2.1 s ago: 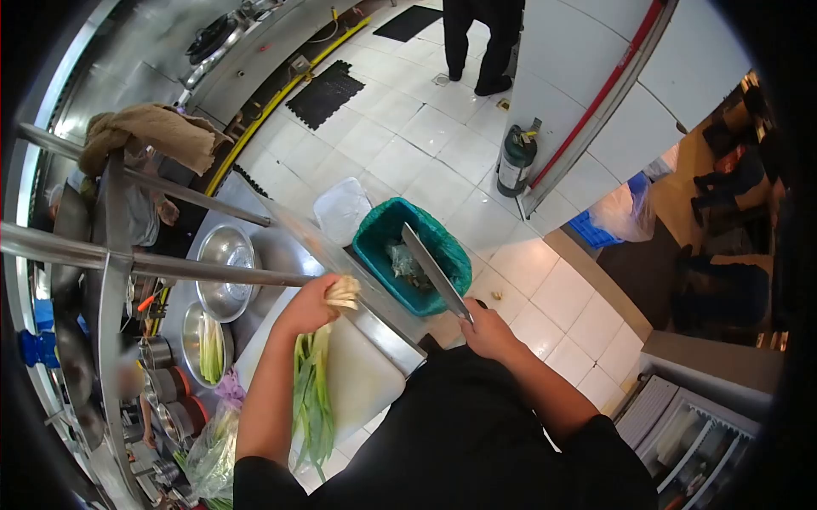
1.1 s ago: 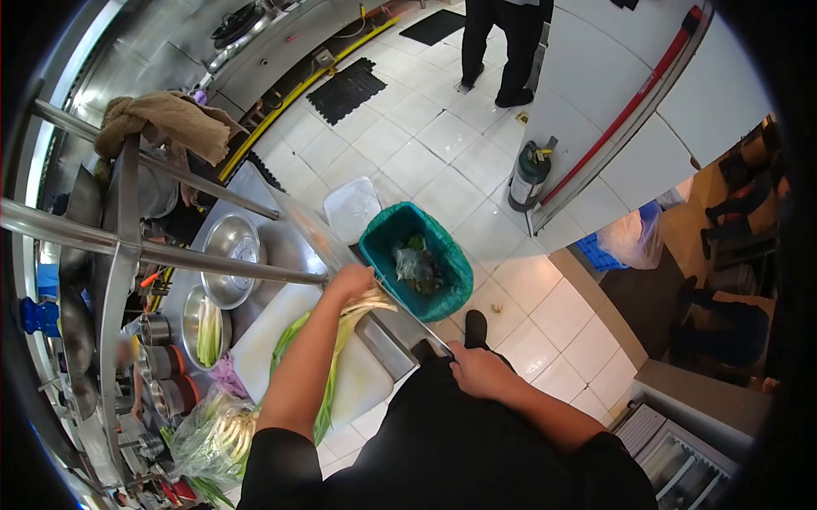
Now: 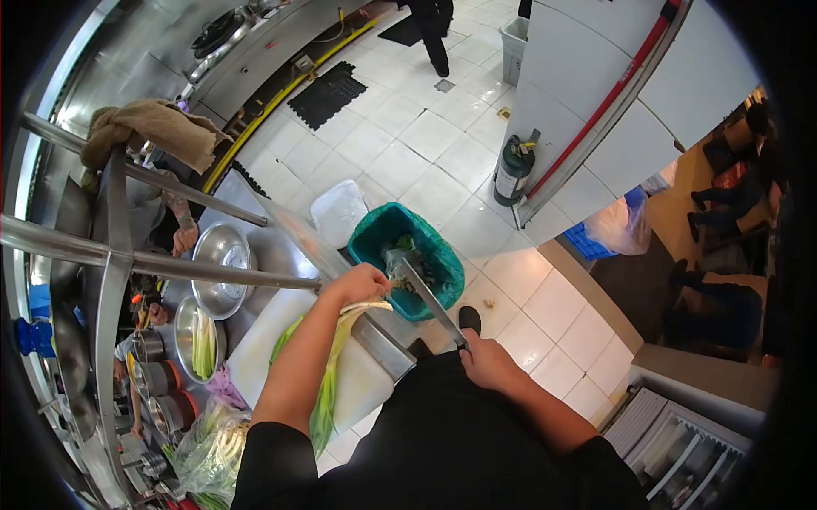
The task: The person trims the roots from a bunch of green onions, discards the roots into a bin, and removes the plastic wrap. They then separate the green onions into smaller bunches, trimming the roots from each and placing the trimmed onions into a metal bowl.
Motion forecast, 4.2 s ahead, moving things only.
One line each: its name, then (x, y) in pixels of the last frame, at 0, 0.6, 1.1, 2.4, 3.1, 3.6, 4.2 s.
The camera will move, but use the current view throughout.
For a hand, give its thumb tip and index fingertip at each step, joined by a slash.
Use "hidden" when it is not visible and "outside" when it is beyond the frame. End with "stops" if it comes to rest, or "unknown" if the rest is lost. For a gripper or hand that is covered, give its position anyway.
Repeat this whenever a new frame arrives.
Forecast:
large kitchen knife: (431, 301) (453, 288) (418, 304) (303, 347) (328, 350) (313, 345) (300, 373)
small bunch of green onions: (332, 351) (320, 350) (271, 383) (274, 389) (283, 385) (281, 391) (278, 397)
left hand: (383, 288)/(386, 285) (353, 305)/(345, 275) (308, 351)/(286, 324) (299, 386)/(272, 363) (279, 377)/(275, 371) (301, 396)/(268, 368) (298, 395)/(268, 379)
right hand: (462, 349)/(464, 335) (477, 336)/(479, 319) (456, 341)/(447, 323) (320, 401)/(312, 380) (341, 408)/(334, 388) (329, 402)/(323, 381) (319, 418)/(321, 409)

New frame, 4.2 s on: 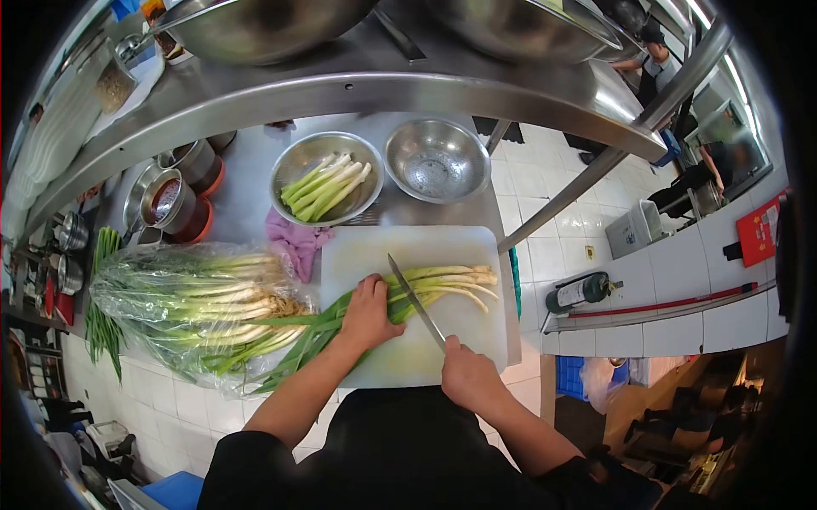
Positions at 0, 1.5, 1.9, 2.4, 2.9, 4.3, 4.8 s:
large kitchen knife: (417, 303) (501, 351) (443, 282) (433, 286) stops
small bunch of green onions: (364, 306) (339, 327) (350, 326) (306, 313) hidden (170, 356) (65, 291)
left hand: (398, 321)/(382, 283) (327, 186)/(321, 175) (391, 311)/(376, 246) (345, 309)/(333, 269) (272, 281)/(247, 251) (178, 355)/(164, 317) (66, 281)/(59, 272)
right hand: (450, 358)/(453, 350) (503, 389)/(504, 380) (447, 324)/(447, 306) (514, 380)/(517, 373) (475, 374)/(476, 368) (541, 364)/(542, 351) (426, 349)/(435, 334)

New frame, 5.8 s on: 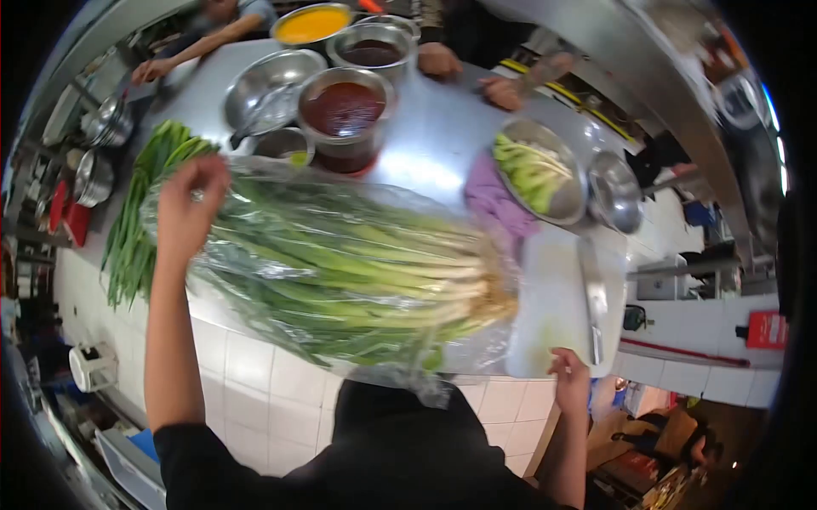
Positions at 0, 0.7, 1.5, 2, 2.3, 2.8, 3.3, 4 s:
large bunch of green onions: hidden (404, 335) (394, 330) (421, 334) (412, 345) (387, 340) (378, 335) (393, 323)
left hand: (222, 176)/(222, 161) (454, 331)/(459, 308) (455, 335)/(458, 314) (489, 335)/(494, 304) (475, 349)/(472, 329) (455, 351)/(456, 331) (451, 358)/(434, 304) (449, 352)/(449, 301)
right hand: (558, 358)/(552, 351) (531, 377)/(531, 359) (514, 321)/(511, 305) (505, 329)/(506, 313) (524, 329)/(516, 313) (458, 300)/(450, 284) (451, 309)/(435, 285) (464, 324)/(463, 293)

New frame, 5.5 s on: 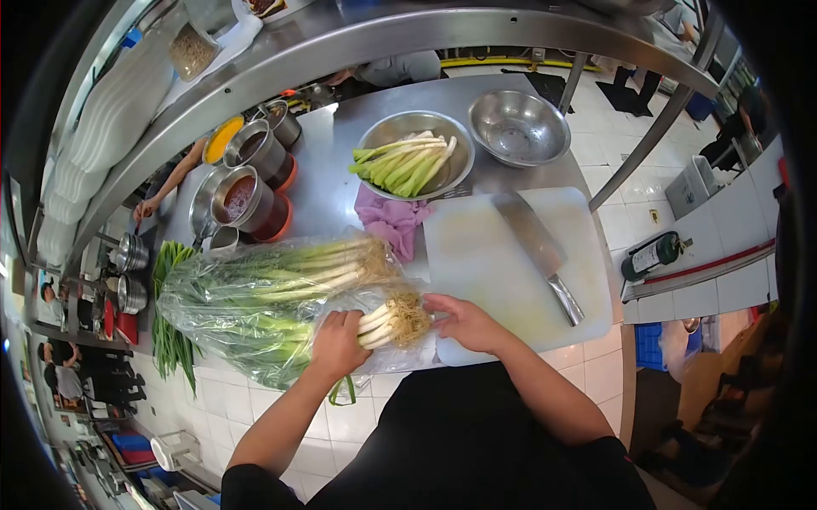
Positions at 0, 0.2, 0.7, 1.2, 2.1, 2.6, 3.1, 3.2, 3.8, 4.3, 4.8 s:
large kitchen knife: (539, 250) (539, 250) (539, 250) (539, 250) (536, 244) (536, 246) (637, 268) (640, 266) (641, 263) (647, 274) (643, 294)
large bunch of green onions: (306, 338) (307, 335) (344, 341) (350, 331) (373, 319) (438, 320) (560, 271) (563, 270) (559, 260) (556, 259) (568, 251)
left hand: (365, 342)/(359, 314) (367, 339)/(359, 311) (390, 346)/(401, 309) (397, 348)/(408, 310) (399, 319)/(416, 275) (479, 320)/(487, 278) (616, 266)/(606, 227) (618, 263)/(611, 228) (604, 269)/(600, 233) (603, 271)/(601, 226) (613, 253)/(600, 226)
right hand: (441, 326)/(426, 293) (413, 336)/(407, 298) (410, 336)/(410, 293) (410, 330)/(414, 314) (550, 302)/(556, 292) (570, 297)/(576, 275) (654, 321)/(656, 312) (656, 316)/(656, 310) (653, 308)/(652, 307) (670, 311)/(672, 309) (666, 327)/(665, 329)

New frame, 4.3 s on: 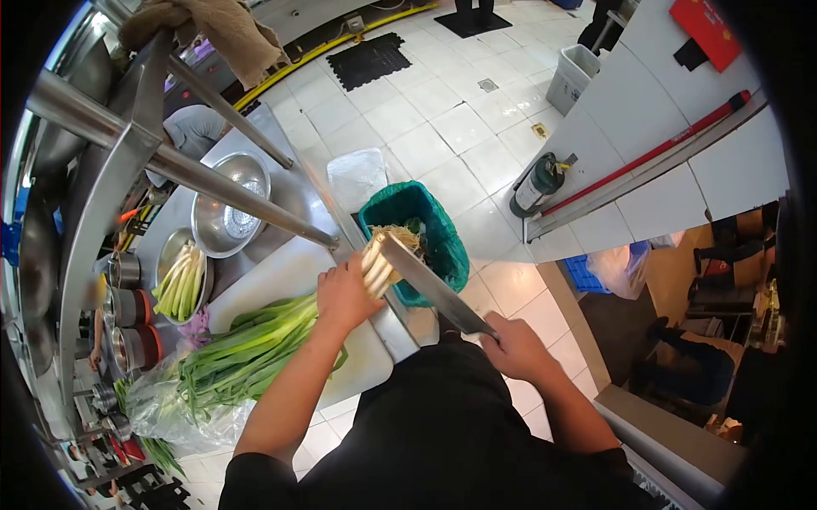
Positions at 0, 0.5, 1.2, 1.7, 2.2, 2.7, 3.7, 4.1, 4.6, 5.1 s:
large kitchen knife: (434, 288) (450, 307) (460, 279) (418, 258) (423, 270) (431, 287) (415, 273) (408, 270) (457, 248) (449, 264)
large bunch of green onions: (291, 329) (289, 324) (296, 326) (292, 327) (292, 328) (301, 323) (294, 325) (293, 323) (274, 327) (247, 347)
left hand: (378, 301)/(357, 251) (376, 282)/(356, 251) (379, 296)/(358, 249) (379, 295)/(357, 249) (380, 292)/(358, 253) (381, 295)/(369, 265) (376, 290)/(366, 266) (376, 289)/(363, 262) (363, 296)/(344, 264) (319, 307)/(298, 283)
right hand: (482, 331)/(489, 324) (492, 342)/(497, 340) (491, 328)/(500, 325) (465, 292)/(465, 285) (479, 321)/(482, 315) (488, 334)/(488, 328) (459, 326)/(457, 313) (435, 309)/(436, 297) (481, 302)/(485, 295) (484, 304)/(489, 300)

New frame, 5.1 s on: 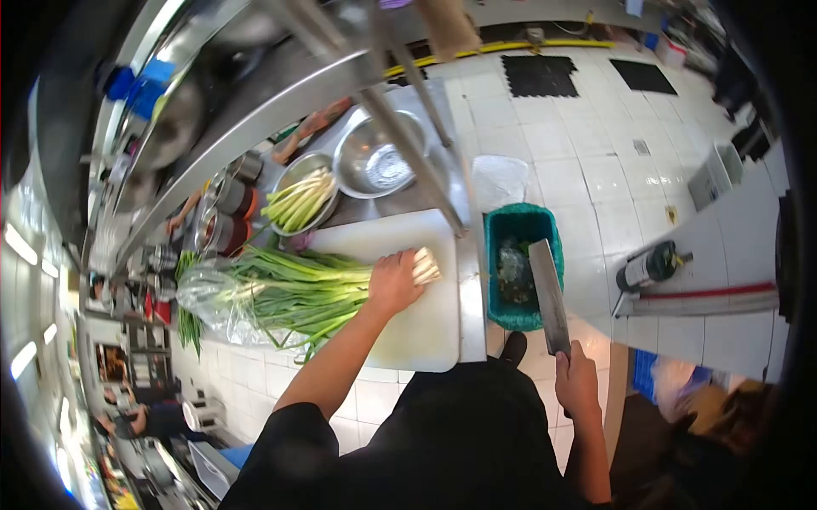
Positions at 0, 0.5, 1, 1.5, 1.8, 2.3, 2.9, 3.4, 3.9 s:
large kitchen knife: (550, 300) (438, 298) (405, 282) (405, 281) (407, 281) (402, 281) (350, 292) (365, 275) (372, 302)
large bunch of green onions: (334, 283) (328, 286) (325, 283) (318, 283) (326, 287) (328, 285) (321, 279) (318, 276) (299, 284)
left hand: (418, 281)/(411, 251) (376, 344)/(373, 309) (349, 320)/(352, 308) (320, 317)/(318, 299) (356, 317)/(341, 265) (354, 320)/(348, 261) (354, 312)/(353, 264) (354, 308)/(354, 268) (349, 316)/(350, 262)
right hand: (559, 351)/(565, 350) (456, 349)/(468, 350) (414, 329)/(425, 332) (416, 330)/(427, 330) (418, 331)/(429, 329) (415, 333)/(422, 321) (354, 348)/(362, 343) (365, 329)/(373, 320) (372, 349)/(383, 339)

